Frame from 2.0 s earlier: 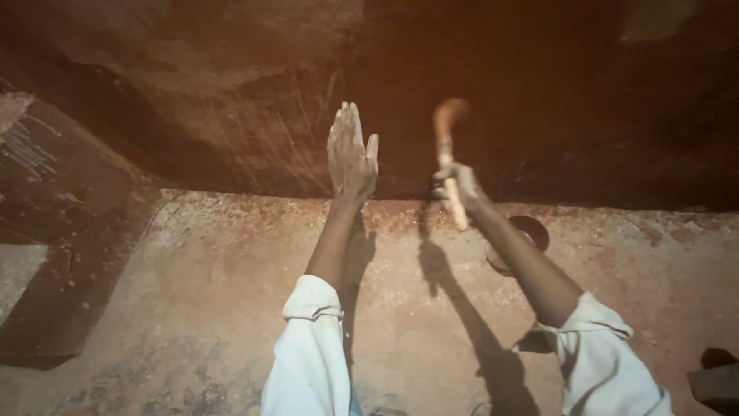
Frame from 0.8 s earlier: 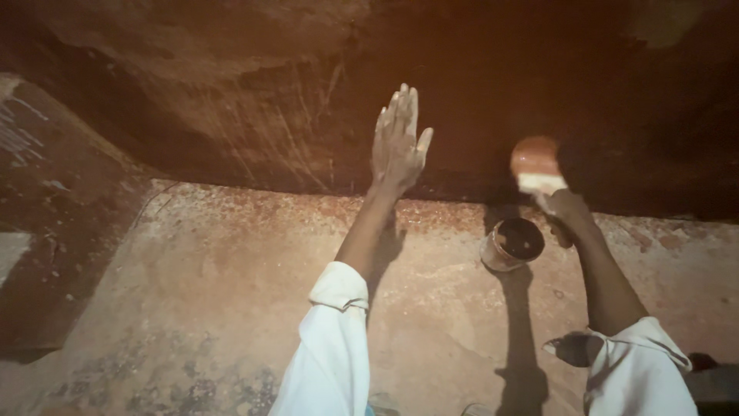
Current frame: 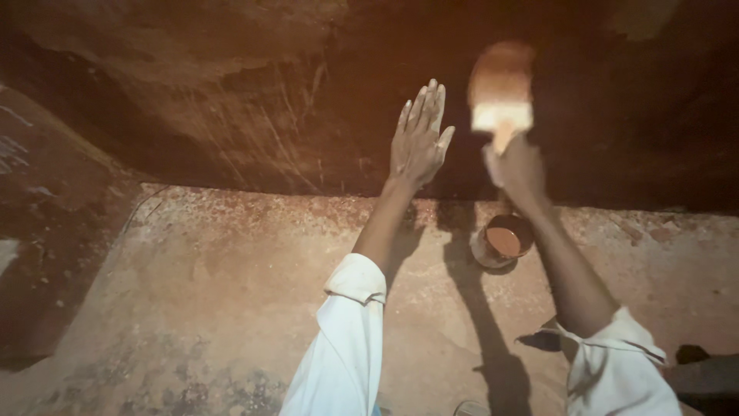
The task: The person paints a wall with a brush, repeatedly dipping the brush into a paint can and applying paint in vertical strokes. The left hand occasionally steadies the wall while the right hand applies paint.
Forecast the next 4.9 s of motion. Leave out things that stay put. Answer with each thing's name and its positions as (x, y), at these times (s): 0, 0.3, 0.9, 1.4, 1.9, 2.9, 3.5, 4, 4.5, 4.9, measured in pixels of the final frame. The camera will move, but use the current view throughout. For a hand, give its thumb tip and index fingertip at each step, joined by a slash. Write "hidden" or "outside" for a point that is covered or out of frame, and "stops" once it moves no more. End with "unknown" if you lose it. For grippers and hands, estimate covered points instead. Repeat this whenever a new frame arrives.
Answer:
wide paintbrush with wooden handle: (502, 122) (476, 169) (452, 129) (425, 98) (395, 156) (409, 180) (449, 144) (481, 141) (473, 134) (578, 102)
left hand: (452, 128)/(438, 87) (450, 129)/(435, 88) (400, 133)/(383, 96) (383, 132)/(365, 96) (361, 129)/(339, 93) (359, 130)/(336, 97) (386, 130)/(366, 93) (379, 138)/(360, 102) (382, 142)/(367, 104) (398, 142)/(381, 104)
right hand: (490, 148)/(503, 152) (473, 167)/(477, 187) (435, 153)/(455, 154) (410, 120)/(415, 123) (381, 164)/(387, 167) (404, 186)/(408, 196) (440, 164)/(438, 164) (467, 154)/(469, 153) (462, 153)/(460, 149) (540, 119)/(549, 130)

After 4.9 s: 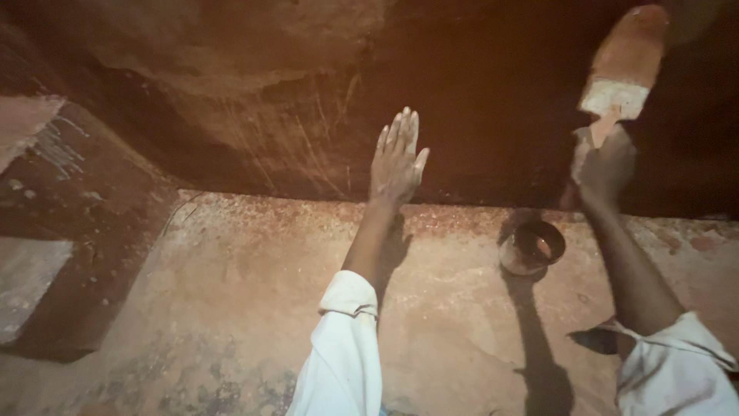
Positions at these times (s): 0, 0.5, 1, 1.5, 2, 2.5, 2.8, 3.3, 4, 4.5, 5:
wide paintbrush with wooden handle: (612, 107) (549, 160) (526, 124) (492, 145) (473, 140) (456, 107) (444, 122) (515, 209) (587, 240) (591, 247) (565, 231)
left hand: (428, 149)/(412, 112) (446, 145)/(429, 109) (452, 144)/(439, 106) (441, 149)/(425, 112) (430, 143)/(413, 107) (414, 139)/(399, 105) (396, 139)/(378, 107) (377, 171)/(366, 135) (372, 227)/(370, 200) (365, 239)/(363, 235) (370, 222)/(364, 218)
right hand: (573, 125)/(582, 136) (540, 161)/(550, 182) (507, 142)/(525, 151) (483, 148)/(481, 150) (463, 153)/(461, 170) (443, 127)/(443, 143) (432, 138)/(435, 157) (516, 226)/(541, 219) (595, 254)/(607, 242) (611, 259)/(619, 248) (572, 228)/(572, 224)

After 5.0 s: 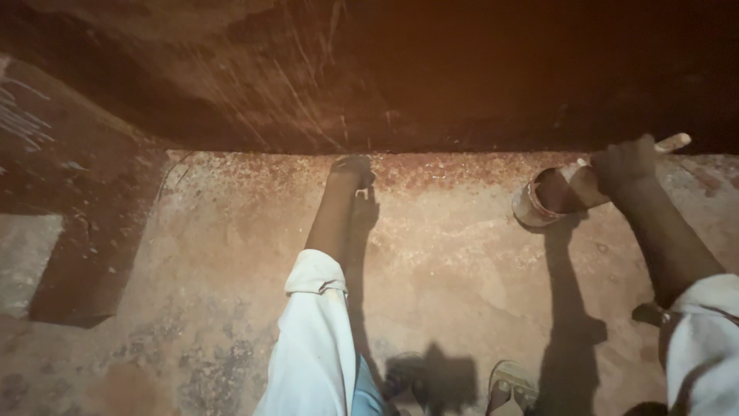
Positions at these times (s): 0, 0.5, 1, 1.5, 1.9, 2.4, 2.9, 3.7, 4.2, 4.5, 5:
wide paintbrush with wooden handle: (591, 180) (568, 187) (556, 181) (552, 179) (581, 183) (633, 193) (628, 201) (555, 188) (591, 183) (551, 187) (558, 184)
right hand: (600, 177)/(601, 173) (573, 182)/(577, 177) (555, 189)/(563, 190) (546, 189)/(553, 176) (582, 185)/(606, 181) (638, 185)/(668, 192) (643, 197)/(657, 200) (572, 177)/(577, 177) (605, 178)/(612, 173) (579, 179)/(584, 176) (572, 191)/(588, 182)

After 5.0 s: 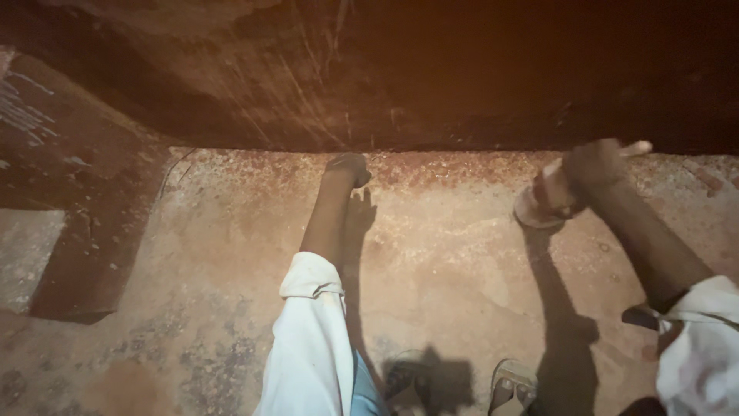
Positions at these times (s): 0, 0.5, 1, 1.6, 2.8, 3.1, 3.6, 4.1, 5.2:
wide paintbrush with wooden handle: (560, 183) (625, 197) (634, 183) (492, 67) (605, 55) (562, 121) (577, 106) outside outside
left hand: (365, 175)/(359, 171) (370, 172)/(366, 166) (395, 137)/(379, 101) (409, 94)/(384, 58) (435, 101)/(417, 65) (422, 102)/(400, 70) (423, 102)/(402, 70) (434, 97)/(410, 59) (433, 80)/(408, 41)
right hand: (574, 189)/(590, 180) (644, 208)/(657, 197) (622, 202)/(648, 199) (489, 77)/(488, 92) (587, 66)/(596, 83) (546, 106)/(552, 145) (570, 102)/(565, 124) outside outside

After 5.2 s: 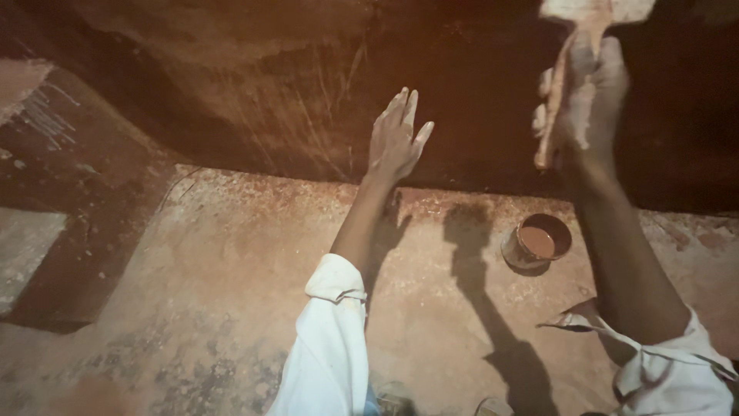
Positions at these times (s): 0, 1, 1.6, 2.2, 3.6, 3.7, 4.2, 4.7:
wide paintbrush with wooden handle: (591, 21) (504, 34) (432, 173) (508, 16) (407, 133) (407, 128) (452, 120) (550, 127)
left hand: (432, 125)/(412, 91) (413, 123)/(396, 88) (398, 119)/(378, 88) (389, 120)/(370, 94) (419, 125)/(429, 150) (417, 122)/(429, 147) (459, 114)/(467, 133) (553, 136)/(548, 154)
right hand: (576, 43)/(561, 56) (503, 61)/(484, 64) (433, 167)/(426, 174) (509, 44)/(489, 50) (505, 130)/(524, 127) (528, 117)/(543, 118) (563, 138)/(572, 135) (605, 142)/(630, 116)

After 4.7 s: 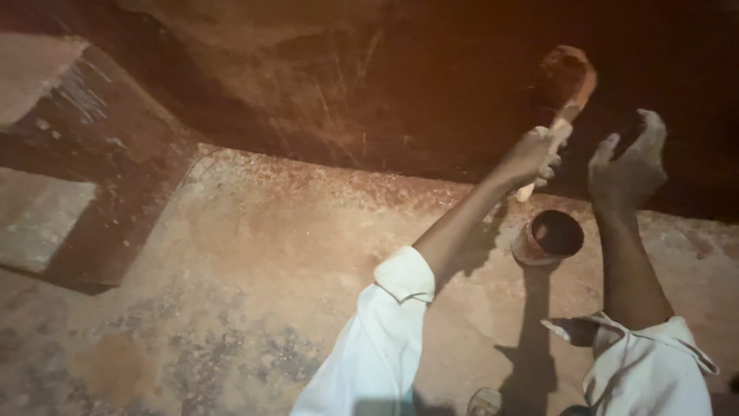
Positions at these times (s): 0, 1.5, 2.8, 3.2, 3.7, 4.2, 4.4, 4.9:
wide paintbrush with wooden handle: (562, 119) (474, 62) (454, 55) (436, 185) (530, 65) (499, 130) (481, 179) (573, 36)
left hand: (564, 128)/(559, 147) (483, 82)/(471, 81) (454, 69)/(452, 73) (448, 167)/(451, 170) (529, 72)/(535, 93) (501, 135)/(505, 143) (490, 163)/(488, 157) (563, 51)/(567, 73)
right hand: (618, 136)/(645, 110) (559, 116)/(590, 72) (520, 144)/(521, 98) (525, 146)/(529, 102) (542, 151)/(566, 97) (546, 153)/(566, 102) (553, 152)/(574, 103) (570, 143)/(613, 94)

